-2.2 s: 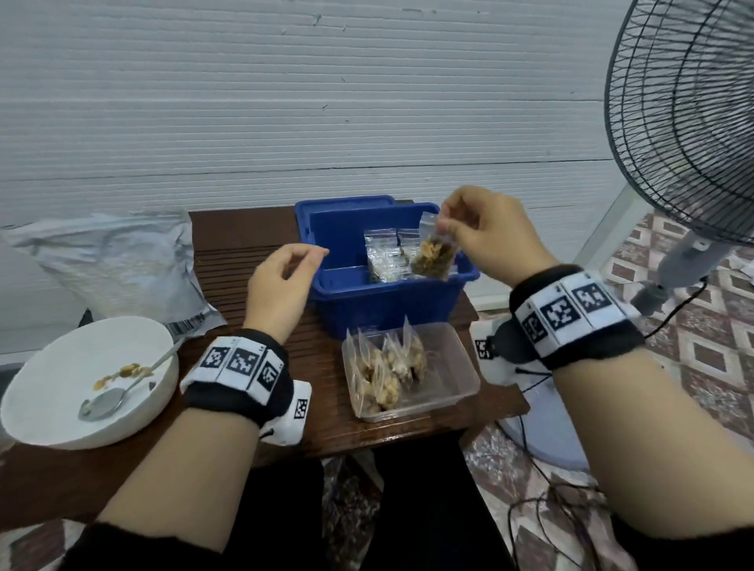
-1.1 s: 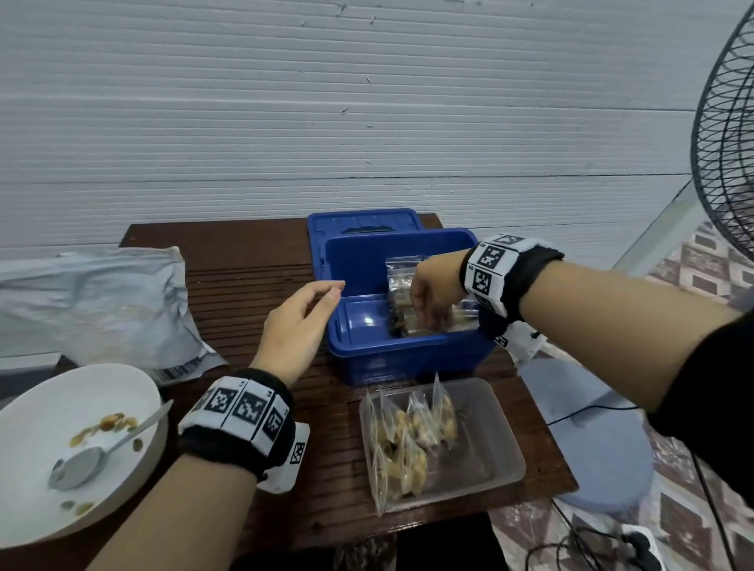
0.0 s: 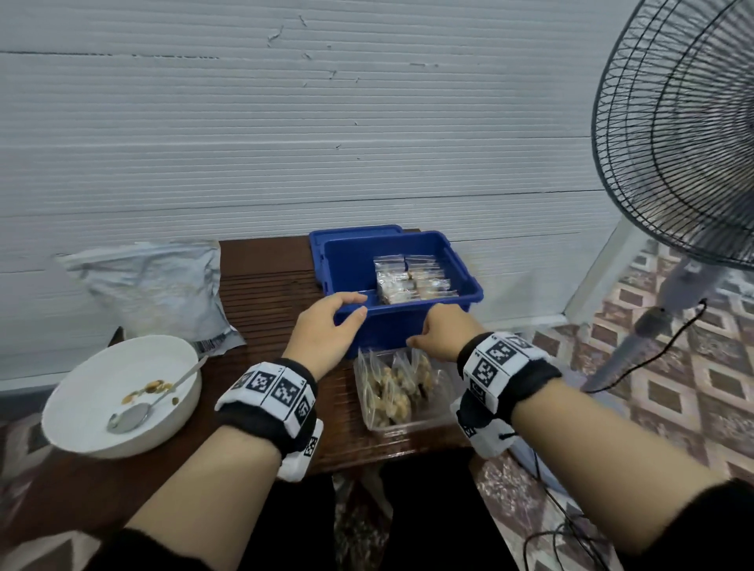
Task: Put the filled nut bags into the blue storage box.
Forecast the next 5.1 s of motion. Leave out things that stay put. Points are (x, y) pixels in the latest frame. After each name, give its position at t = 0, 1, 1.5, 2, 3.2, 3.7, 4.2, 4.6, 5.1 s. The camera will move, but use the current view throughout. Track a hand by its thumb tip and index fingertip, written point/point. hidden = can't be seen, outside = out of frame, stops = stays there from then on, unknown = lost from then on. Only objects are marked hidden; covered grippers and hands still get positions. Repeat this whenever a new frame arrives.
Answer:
small clear bag of nuts: (422, 371) (415, 331) (388, 330) (390, 333) (391, 335) (390, 330) (417, 263) (402, 292) (400, 291)
left hand: (362, 308)/(367, 299) (387, 319)/(385, 308) (379, 306)/(374, 313) (381, 308)/(382, 306) (377, 306)/(376, 316) (380, 301)/(378, 309) (335, 247)/(340, 268) (338, 254)/(345, 268) (342, 256)/(345, 270)
right hand: (406, 344)/(429, 350) (423, 313)/(419, 317) (402, 301)/(397, 303) (410, 311)/(405, 300) (400, 311)/(392, 308) (401, 307)/(389, 306) (417, 237)/(418, 240) (409, 287)/(409, 290) (406, 285)/(405, 284)

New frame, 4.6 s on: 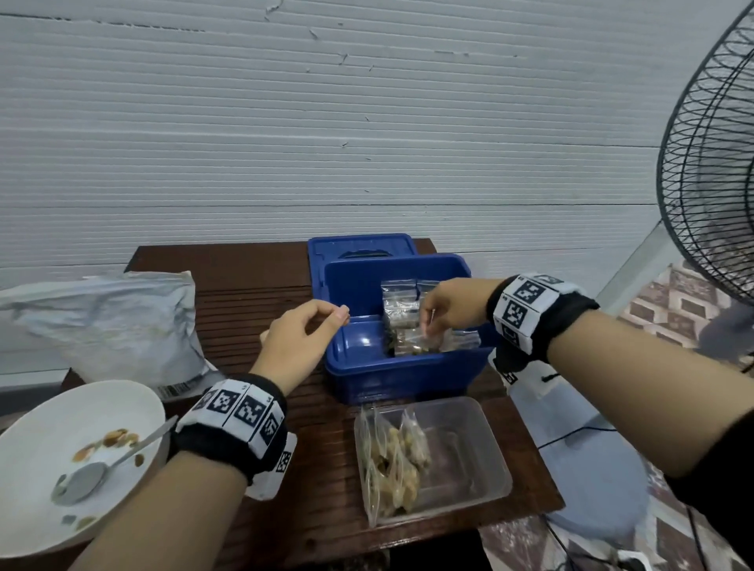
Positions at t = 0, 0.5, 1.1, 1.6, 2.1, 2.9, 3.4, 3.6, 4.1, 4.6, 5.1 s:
small clear bag of nuts: (415, 439) (415, 439) (415, 439) (414, 444) (421, 429) (415, 440) (428, 449) (421, 452) (412, 357) (365, 301) (348, 307)
left hand: (344, 304)/(351, 315) (349, 306)/(351, 317) (371, 353)/(371, 363) (387, 401)/(391, 403) (409, 412)/(413, 405) (406, 415)/(408, 416) (418, 425)/(420, 422) (410, 420)/(412, 422) (334, 339)/(344, 335) (320, 296)/(313, 288) (328, 297)/(321, 288)
right hand: (426, 336)/(425, 338) (423, 334)/(421, 332) (417, 392)/(418, 398) (419, 439)/(422, 439) (439, 402)/(423, 410) (442, 419)/(446, 425) (438, 423)/(444, 430) (433, 426)/(430, 431) (423, 321)/(424, 328) (363, 280)/(363, 281) (351, 279)/(346, 282)

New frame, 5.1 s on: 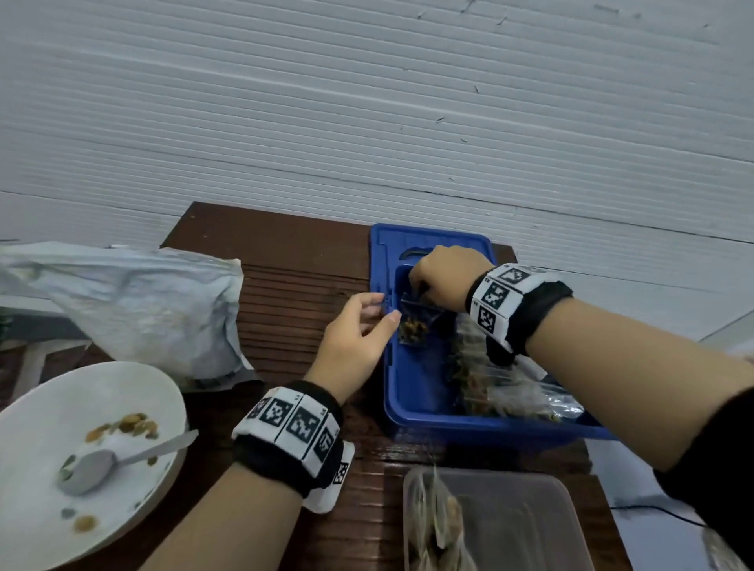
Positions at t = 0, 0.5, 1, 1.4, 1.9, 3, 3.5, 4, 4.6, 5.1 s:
small clear bag of nuts: outside outside outside outside (486, 470) (456, 467) (456, 466) (454, 465) (472, 328) (422, 338)
left hand: (396, 315)/(387, 299) (395, 316)/(384, 307) (414, 389)/(385, 351) (417, 417)/(389, 373) (482, 457)/(489, 439) (458, 430)/(456, 434) (450, 427)/(448, 439) (448, 424)/(448, 434) (386, 334)/(382, 329) (397, 316)/(387, 292)
right hand: (424, 293)/(416, 294) (439, 290)/(437, 290) (456, 488)/(463, 496) (477, 562)/outside (521, 451)/(524, 459) (467, 437)/(474, 447) (479, 437)/(476, 450) (471, 437)/(468, 446) (484, 310)/(483, 311) (441, 320)/(431, 328)

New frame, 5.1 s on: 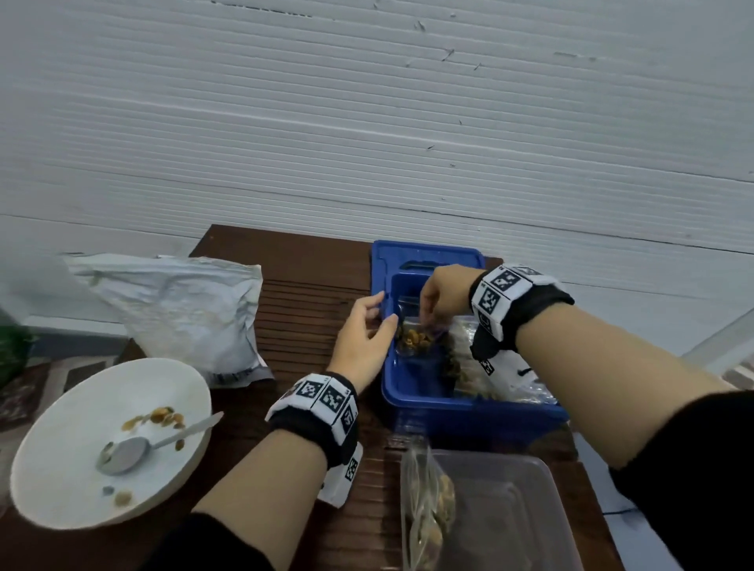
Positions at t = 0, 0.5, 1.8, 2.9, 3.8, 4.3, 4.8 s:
small clear bag of nuts: (443, 494) (443, 494) (436, 499) (463, 505) (476, 527) (495, 479) (450, 355)
left hand: (392, 315)/(384, 294) (392, 316)/(386, 294) (412, 439)/(394, 425) (461, 477)/(462, 493) (477, 502)/(479, 508) (399, 408)/(407, 418) (349, 384)/(338, 371)
right hand: (432, 319)/(423, 326) (423, 308)/(414, 306) (426, 475)/(439, 504) (506, 498)/(507, 505) (480, 507)/(489, 518) (521, 444)/(508, 461) (453, 325)/(454, 326)

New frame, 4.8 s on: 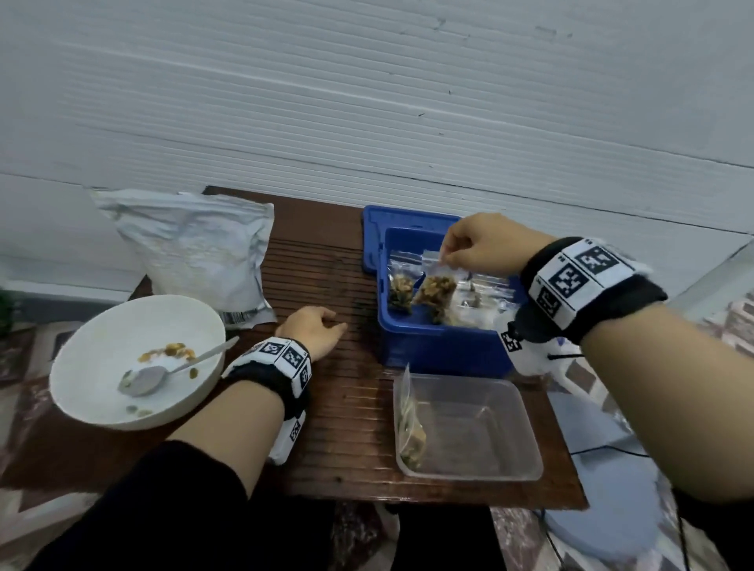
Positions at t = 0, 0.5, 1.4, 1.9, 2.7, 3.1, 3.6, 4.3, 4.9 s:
small clear bag of nuts: (437, 286) (402, 292) (403, 300) (403, 300) (403, 300) (403, 300) (403, 300) (403, 300) hidden
small clear bag of nuts: (408, 410) (408, 410) (408, 410) (412, 408) (430, 393) (434, 397) (450, 386) (433, 285) (404, 305)
left hand: (346, 323)/(335, 315) (337, 319)/(331, 311) (350, 334)/(345, 330) (394, 358)/(385, 369) (427, 372)/(424, 375) (433, 372)/(431, 374) (431, 345)/(411, 357) (353, 311)/(347, 320) (342, 316)/(344, 323)
right hand: (440, 261)/(441, 263) (410, 281)/(404, 285) (415, 292)/(414, 293) (422, 380)/(410, 381) (445, 377)/(445, 377) (440, 379)/(443, 381) (454, 366)/(449, 373) (431, 265)/(432, 267) (406, 282)/(403, 289)

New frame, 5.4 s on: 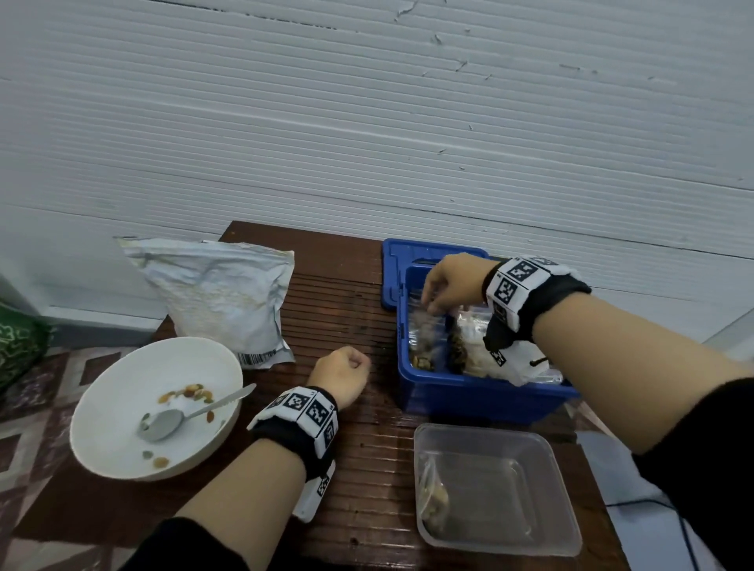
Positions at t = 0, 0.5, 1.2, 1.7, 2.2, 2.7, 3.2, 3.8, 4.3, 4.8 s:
small clear bag of nuts: (434, 499) (434, 499) (464, 448) (461, 453) (464, 453) (489, 400) (446, 351) (428, 356) stops
left hand: (368, 360)/(370, 366) (388, 391)/(386, 392) (459, 438)/(447, 431) (452, 433)/(453, 429) (454, 439)/(449, 420) (392, 340)/(395, 364) (370, 330)/(383, 355) (370, 334)/(382, 357) (379, 333)/(388, 358) (381, 263)/(387, 294)
right hand: (427, 314)/(425, 311) (443, 439)/(422, 429) (479, 429)/(484, 434) (474, 433)/(474, 434) (468, 440)/(468, 435) (508, 369)/(503, 376) (448, 327)/(437, 332) (428, 358)/(423, 354) (428, 345)/(425, 340) (492, 274)/(490, 290)

